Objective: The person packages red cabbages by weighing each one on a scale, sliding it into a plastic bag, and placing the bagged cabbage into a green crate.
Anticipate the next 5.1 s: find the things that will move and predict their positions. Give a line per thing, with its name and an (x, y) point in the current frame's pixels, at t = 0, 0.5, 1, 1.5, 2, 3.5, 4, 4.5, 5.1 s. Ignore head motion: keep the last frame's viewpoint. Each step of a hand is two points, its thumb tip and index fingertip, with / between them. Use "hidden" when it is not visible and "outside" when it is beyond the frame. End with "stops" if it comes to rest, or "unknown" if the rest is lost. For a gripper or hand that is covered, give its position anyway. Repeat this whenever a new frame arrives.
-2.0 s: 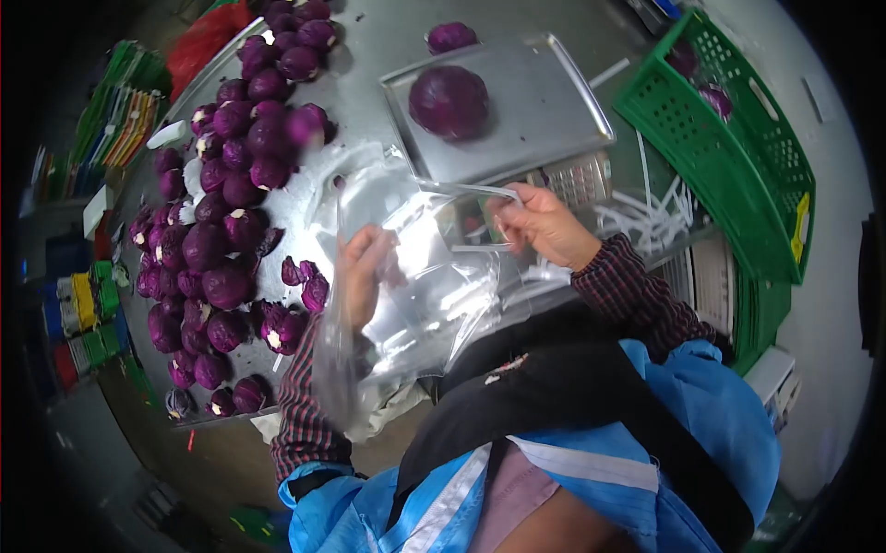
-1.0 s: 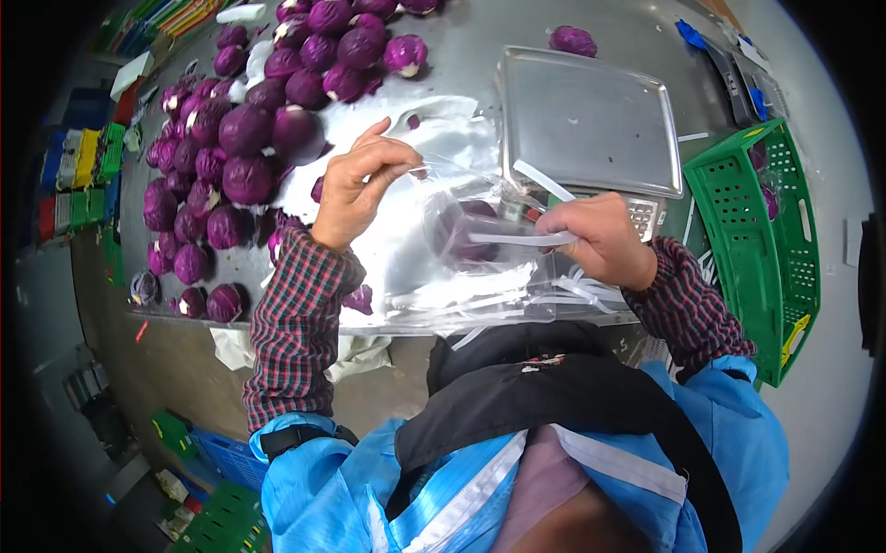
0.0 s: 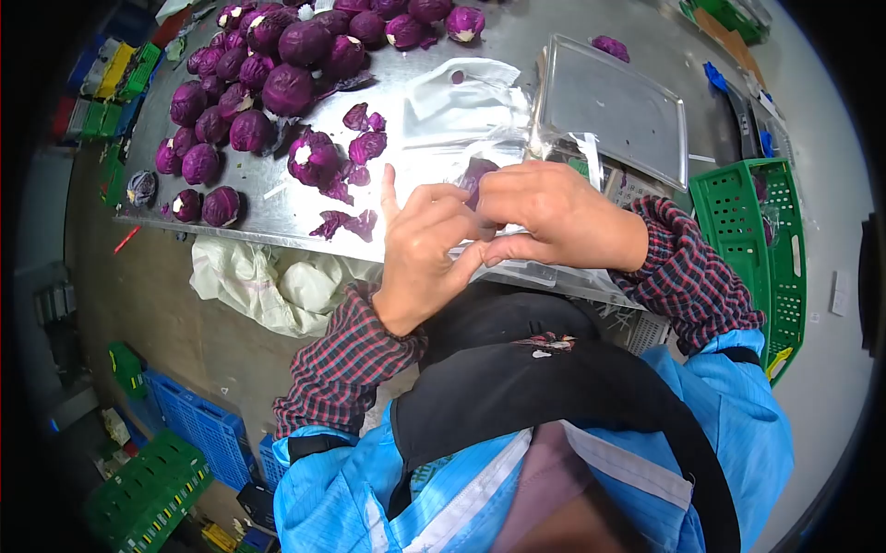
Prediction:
red cabbage: (478, 180) (483, 184) (471, 184) (472, 176) (473, 166) (470, 202) (685, 192) (782, 279) (727, 247)
clear plastic bag: (496, 173) (493, 180) (484, 208) (492, 205) (489, 211) (470, 224) (663, 202) (779, 282) (726, 248)
left hand: (483, 245)/(477, 242) (481, 244)/(474, 239) (475, 292)/(444, 250) (450, 238)/(445, 232) (452, 244)/(448, 239) (484, 197)/(481, 175) (653, 127)/(675, 164) (783, 231)/(787, 233) (761, 227)/(764, 223)
right hand: (494, 258)/(490, 224) (490, 265)/(495, 241) (656, 288)/(654, 277) (519, 190)/(523, 183) (511, 192)/(497, 155) (496, 171)/(485, 178) (708, 165)/(690, 160) (784, 265)/(779, 258) (749, 240)/(743, 245)

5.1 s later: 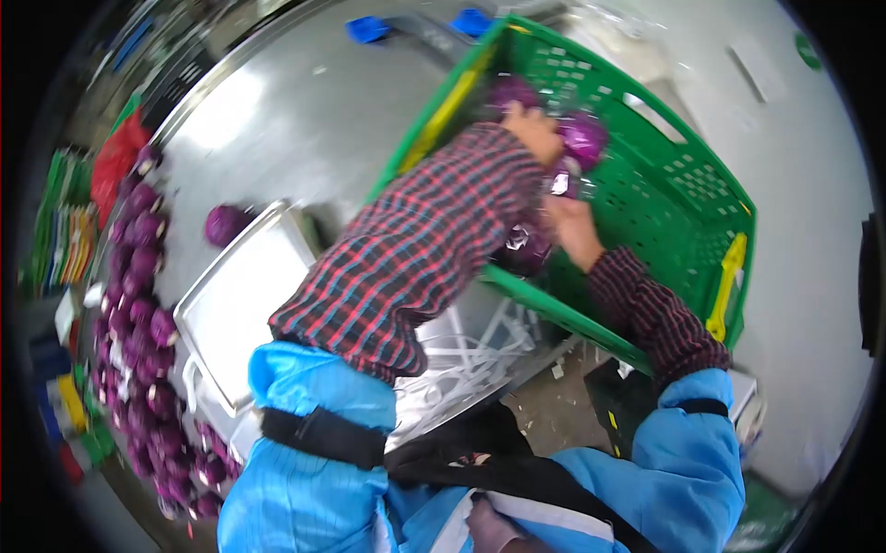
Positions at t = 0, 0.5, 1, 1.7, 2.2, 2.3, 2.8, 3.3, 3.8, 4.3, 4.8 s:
red cabbage: (523, 243) (518, 188) hidden hidden hidden hidden hidden hidden hidden hidden hidden
clear plastic bag: (526, 241) (518, 188) hidden hidden hidden hidden hidden hidden hidden hidden hidden
red cabbage: (142, 414) (142, 414) (142, 414) (179, 450) (174, 413) (169, 399) (202, 365) (202, 365) (202, 365) (234, 319) (210, 489)
clear plastic bag: hidden hidden (258, 446) (279, 462) (254, 458) (246, 463) (246, 469) (238, 512) (246, 491) (241, 346) (213, 494)
left hand: (548, 169)/(553, 151) (281, 448)/(274, 444) (281, 467)/(271, 464) (279, 463)/(278, 461) (259, 468)/(260, 465) (250, 471)/(249, 469) (250, 478)/(236, 471) (242, 513)/(233, 506) (206, 469)/(212, 467) (206, 333)/(208, 329) (187, 480)/(189, 480)
right hand: (547, 203)/(543, 218) (474, 132)/(479, 110) (161, 455)/(145, 448) (191, 465)/(163, 446) (167, 433)/(166, 407) (164, 433)/(156, 393) (227, 485)/(189, 468) (236, 501)/(223, 491) (252, 436)/(246, 431) (239, 287)/(240, 284) (235, 494)/(232, 490)

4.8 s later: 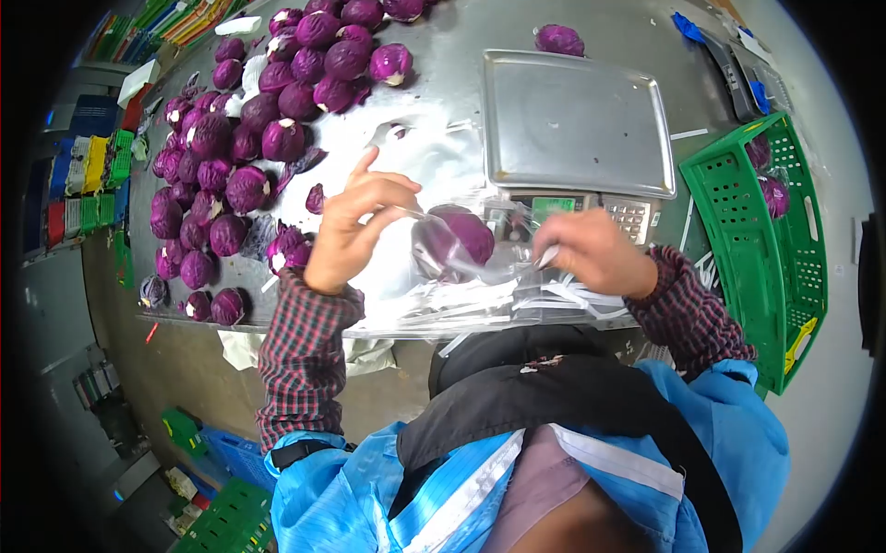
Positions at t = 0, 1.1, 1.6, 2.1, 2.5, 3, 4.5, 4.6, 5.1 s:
red cabbage: (453, 242) (427, 312) (422, 308) (426, 286) (438, 288) (450, 276) (773, 228) (776, 202) hidden
clear plastic bag: (468, 249) (450, 287) (462, 299) (478, 277) (454, 286) (461, 293) (772, 228) (776, 202) hidden
left hand: (400, 208)/(408, 210) (441, 360)/(427, 363) (442, 387)/(426, 379) (459, 317)/(437, 303) (403, 312)/(400, 305) (452, 303)/(452, 241) (444, 283)/(437, 272) (444, 280)/(437, 275) (412, 284)/(406, 278)
right hand: (547, 260)/(543, 253) (448, 381)/(445, 370) (700, 382)/(701, 371) (533, 249)/(512, 209) (513, 251)/(508, 261) (441, 259)/(451, 231) (793, 198)/(801, 195) (783, 169)/(790, 158) (219, 158)/(187, 134)

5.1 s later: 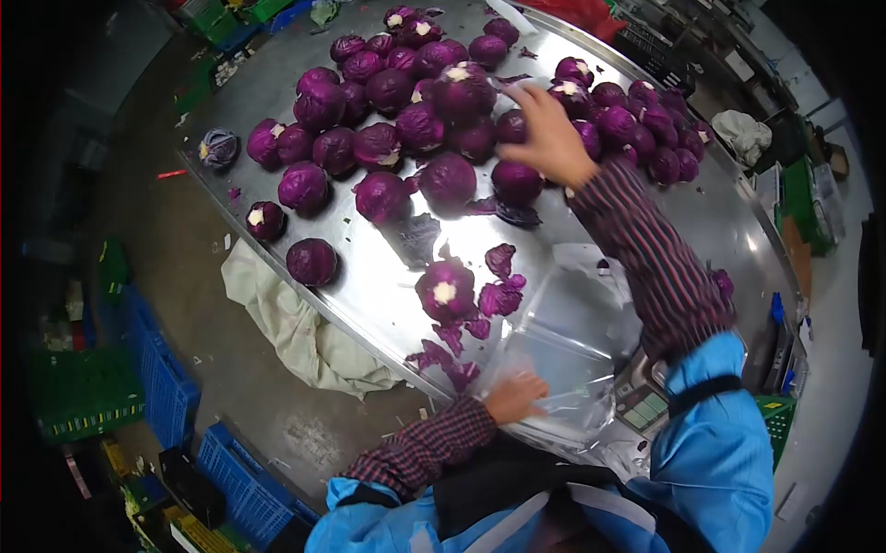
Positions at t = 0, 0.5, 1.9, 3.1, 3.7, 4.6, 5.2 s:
red cabbage: (464, 94) (496, 100) (726, 352) stops
clear plastic bag: (561, 366) (558, 382) (576, 411) (631, 433) (642, 391) (640, 441) (708, 451)
left hand: (543, 401)/(540, 392) (532, 403)/(526, 398) (550, 422)/(567, 419) (641, 423)/(648, 407) (575, 402)/(591, 376) (644, 433)/(678, 418) (722, 411)/(714, 418)
right hand: (509, 152)/(512, 92) (493, 93)/(494, 70) (578, 383)/(577, 383) (629, 456)/(681, 405) (728, 335)/(720, 325) (667, 405)/(670, 394) (725, 446)/(713, 424)

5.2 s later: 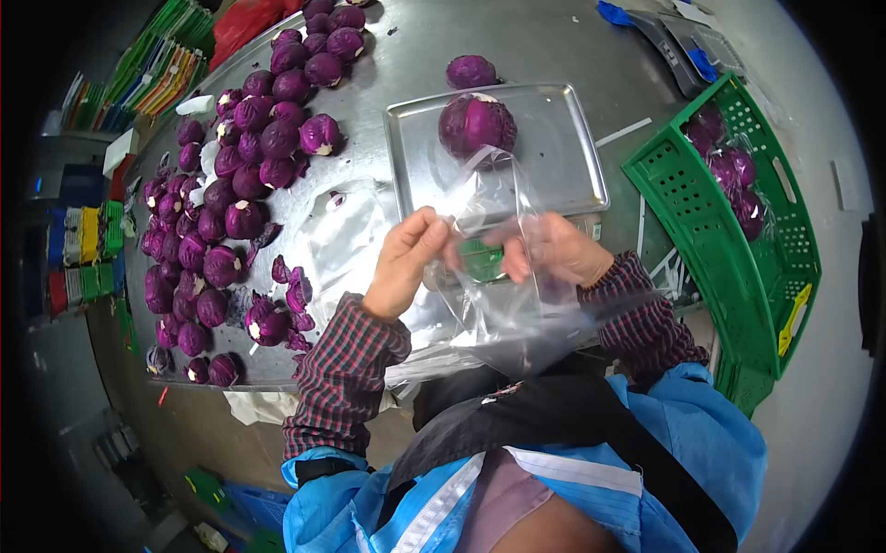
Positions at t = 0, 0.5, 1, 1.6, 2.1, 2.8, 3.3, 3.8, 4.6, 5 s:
red cabbage: (478, 129) (473, 138) (376, 306) (340, 358) (332, 386) hidden hidden (331, 401) (358, 331) (369, 328)
clear plastic bag: (498, 276) (504, 112) (368, 323) (356, 384) (338, 421) (390, 393) (326, 429) (348, 419) (363, 347) (376, 349)
left hand: (443, 223)/(459, 234) (432, 131)/(433, 138) (319, 334)/(322, 334) (340, 402)/(336, 395) (328, 400)/(318, 395) (345, 402)/(318, 377) (346, 404)/(321, 388) (329, 420)/(322, 423) (321, 360)/(331, 365) (387, 349)/(358, 302)
right hand: (524, 248)/(485, 235) (509, 114)/(505, 111) (431, 294)/(428, 292) (412, 396)/(393, 393) (328, 408)/(329, 380) (350, 427)/(348, 426) (342, 431)/(340, 421) (646, 302)/(645, 289) (410, 284)/(409, 303) (408, 302)/(413, 291)

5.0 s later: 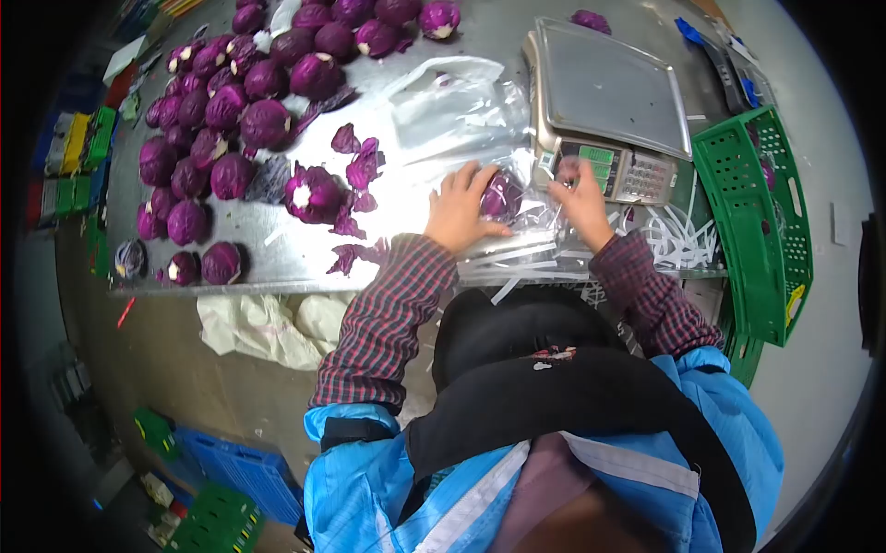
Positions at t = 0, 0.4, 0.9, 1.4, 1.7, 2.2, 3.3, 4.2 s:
red cabbage: (497, 198) (502, 200) (771, 198) (775, 155) (673, 91) (658, 94) (762, 218) hidden
clear plastic bag: (505, 221) (513, 225) (765, 205) (772, 160) (674, 88) (659, 93) (762, 216) hidden
clear plastic bag: hidden hidden hidden hidden hidden hidden (622, 233) (456, 198)
left hand: (503, 231)/(493, 165) (492, 206)/(485, 170) (735, 175)/(716, 188) (769, 124)/(744, 121) (677, 86)/(622, 71) (617, 62)/(586, 53) (623, 224)/(613, 221) (452, 224)/(447, 222)
right hand: (553, 176)/(555, 169) (510, 165)/(493, 169) (797, 202)/(772, 173) (777, 154)/(758, 138) (683, 75)/(663, 78) (744, 87)/(734, 76) (770, 228)/(762, 222) (280, 126)/(261, 90)

